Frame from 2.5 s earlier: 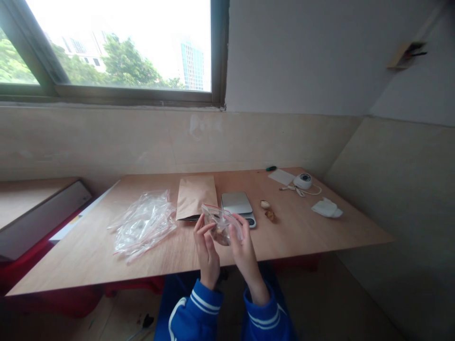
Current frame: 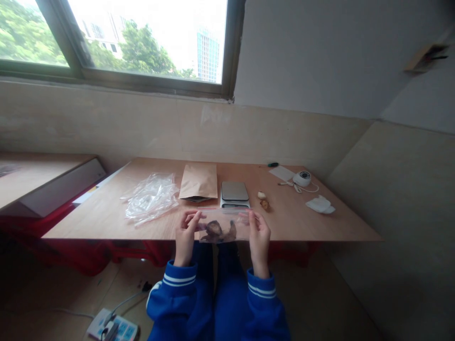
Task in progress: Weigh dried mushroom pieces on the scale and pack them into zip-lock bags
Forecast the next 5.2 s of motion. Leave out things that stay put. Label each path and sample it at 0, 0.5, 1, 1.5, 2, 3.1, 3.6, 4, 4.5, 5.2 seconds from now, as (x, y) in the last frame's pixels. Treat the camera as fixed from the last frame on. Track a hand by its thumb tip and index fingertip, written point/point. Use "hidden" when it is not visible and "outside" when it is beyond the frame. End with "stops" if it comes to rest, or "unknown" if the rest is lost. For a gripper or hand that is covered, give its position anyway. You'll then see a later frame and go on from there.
left hand: (200, 214)/(199, 216) (199, 214)/(199, 214) (202, 215)/(201, 216) (202, 212)/(203, 212) (205, 215)/(206, 219) (207, 217)/(209, 219) (207, 218)/(208, 219) (207, 218)/(208, 221) (208, 219)/(208, 220) (213, 221)/(213, 220)
right hand: (251, 213)/(246, 212) (252, 214)/(247, 213) (254, 215)/(247, 212) (254, 216)/(249, 214) (244, 214)/(239, 212) (246, 215)/(242, 216) (245, 215)/(241, 216) (238, 216)/(235, 213) (236, 218)/(235, 216) (233, 218)/(232, 216)

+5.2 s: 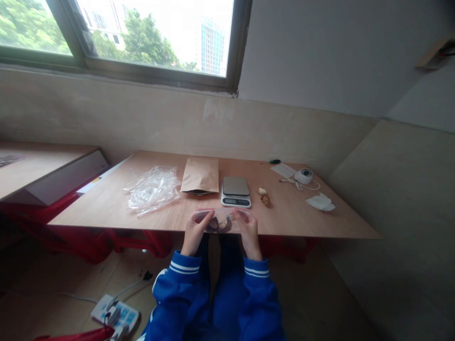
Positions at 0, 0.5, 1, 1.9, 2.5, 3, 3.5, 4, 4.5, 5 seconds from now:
clear zip-lock bag filled with mushrooms: (221, 222) (222, 222) (222, 222) (219, 223) (216, 221) (215, 221) (253, 204) (260, 203) (266, 208) (270, 200)
left hand: (214, 212)/(214, 212) (212, 214)/(211, 212) (214, 215)/(213, 212) (217, 216)/(217, 214) (216, 215)/(217, 219) (218, 215)/(218, 218) (204, 211)/(210, 213) (194, 210)/(200, 213) (198, 212)/(203, 215) (194, 211)/(199, 215)
right hand: (234, 210)/(233, 209) (235, 210)/(234, 211) (232, 213)/(231, 214) (226, 214)/(224, 212) (221, 214)/(221, 214) (220, 213)/(220, 216) (264, 209)/(263, 209) (270, 205)/(280, 197) (280, 207)/(277, 199) (260, 194)/(259, 185)

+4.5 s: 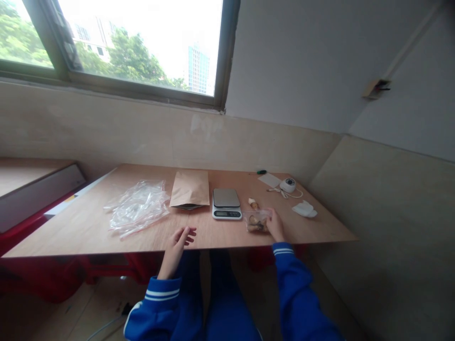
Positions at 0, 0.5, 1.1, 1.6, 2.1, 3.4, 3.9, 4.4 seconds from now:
clear zip-lock bag filled with mushrooms: (257, 221) (261, 210) stops
brown kraft paper pouch: (191, 189) (191, 189) (191, 189) (191, 189) (191, 189) (193, 194) (196, 195) (197, 197)
round pale dried mushroom piece: (252, 201) (250, 200) (221, 193) stops
left hand: (189, 228)/(195, 230) (185, 227)/(190, 231) (182, 227)/(187, 231) (184, 229)/(190, 232) (190, 220)/(188, 214) (184, 197)/(186, 196) (188, 200)/(190, 199) (189, 200)/(190, 198)
right hand: (269, 217)/(266, 209) (250, 205)/(248, 196) (223, 197)/(219, 188) (230, 199)/(234, 188) (250, 212)/(256, 206) (196, 207)/(192, 201) (203, 211)/(198, 212) (203, 215)/(197, 205)

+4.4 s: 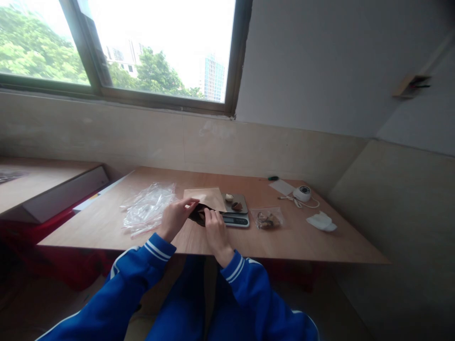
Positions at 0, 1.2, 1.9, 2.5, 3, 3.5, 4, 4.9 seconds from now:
cream and brown dried mushroom slice: hidden hidden hidden (190, 214) (225, 209) (227, 206) stops
left hand: (196, 203)/(197, 202) (192, 205)/(194, 204) (193, 205)/(195, 204) (191, 201)/(191, 199) (187, 200)/(187, 198) (180, 202)/(181, 200) (184, 209)/(185, 208) (167, 211)/(166, 212)
right hand: (208, 219)/(204, 209) (240, 191)/(241, 193) (202, 218)/(198, 215) (196, 223)/(192, 219) (232, 217)/(229, 213) (238, 210)/(233, 203) (252, 221)/(249, 216) (250, 214)/(247, 211)

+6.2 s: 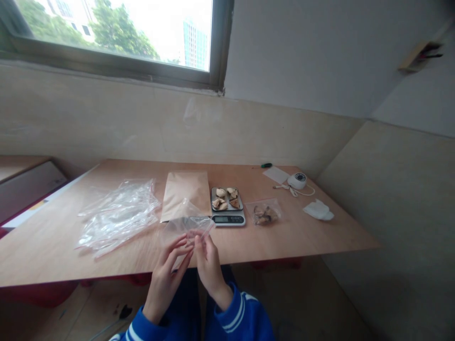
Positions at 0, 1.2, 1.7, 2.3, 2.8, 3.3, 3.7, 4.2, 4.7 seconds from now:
brown kraft paper pouch: (187, 195) (187, 195) (187, 195) (189, 186) (190, 190) (191, 191) (191, 193) (188, 192) (184, 195)
empty clear zip-lock bag: (188, 230) (156, 244) (146, 242) (147, 237) stops
dark dried mushroom cap: hidden hidden hidden hidden hidden hidden (189, 210) (254, 203) (237, 190)
left hand: (189, 257)/(192, 250) (143, 239)/(136, 248) (160, 215)/(163, 205) (172, 197)/(169, 198) (173, 202)/(169, 205) (173, 206)/(169, 209) (171, 205)/(167, 207) (169, 206)/(166, 207) (162, 211)/(161, 210)
right hand: (197, 238)/(190, 233) (186, 233)/(184, 225) (191, 224)/(192, 216) (190, 212)/(185, 197) (191, 209)/(182, 206) (191, 207)/(184, 208) (204, 212)/(202, 211) (258, 193)/(254, 197) (230, 191)/(234, 191)

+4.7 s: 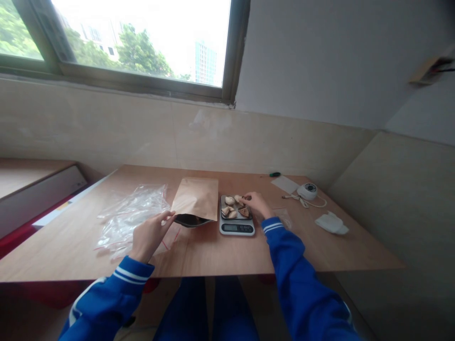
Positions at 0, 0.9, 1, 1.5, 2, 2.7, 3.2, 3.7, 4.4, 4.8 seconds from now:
empty clear zip-lock bag: (166, 239) (163, 231) (164, 232) (182, 243) (188, 246) (199, 244) (203, 255) (216, 250) (213, 224) (214, 227)
pale dried mushroom slice: (240, 200) (261, 202) stops
left hand: (175, 216)/(173, 215) (150, 221)/(153, 216) (143, 225)/(151, 214) (166, 241)/(169, 230) (173, 242)/(178, 234) (179, 243)/(186, 237) (191, 260)/(205, 245) (214, 257)/(219, 244) (205, 227)/(202, 231) (205, 229)/(203, 233)
right hand: (239, 199)/(243, 199) (264, 197)/(268, 197) (264, 196)/(267, 195) (241, 201)/(244, 193) (246, 200)/(242, 201) (209, 253)/(205, 246) (208, 246)/(204, 260) (212, 241)/(210, 251) (245, 208)/(251, 206) (246, 207)/(247, 209)

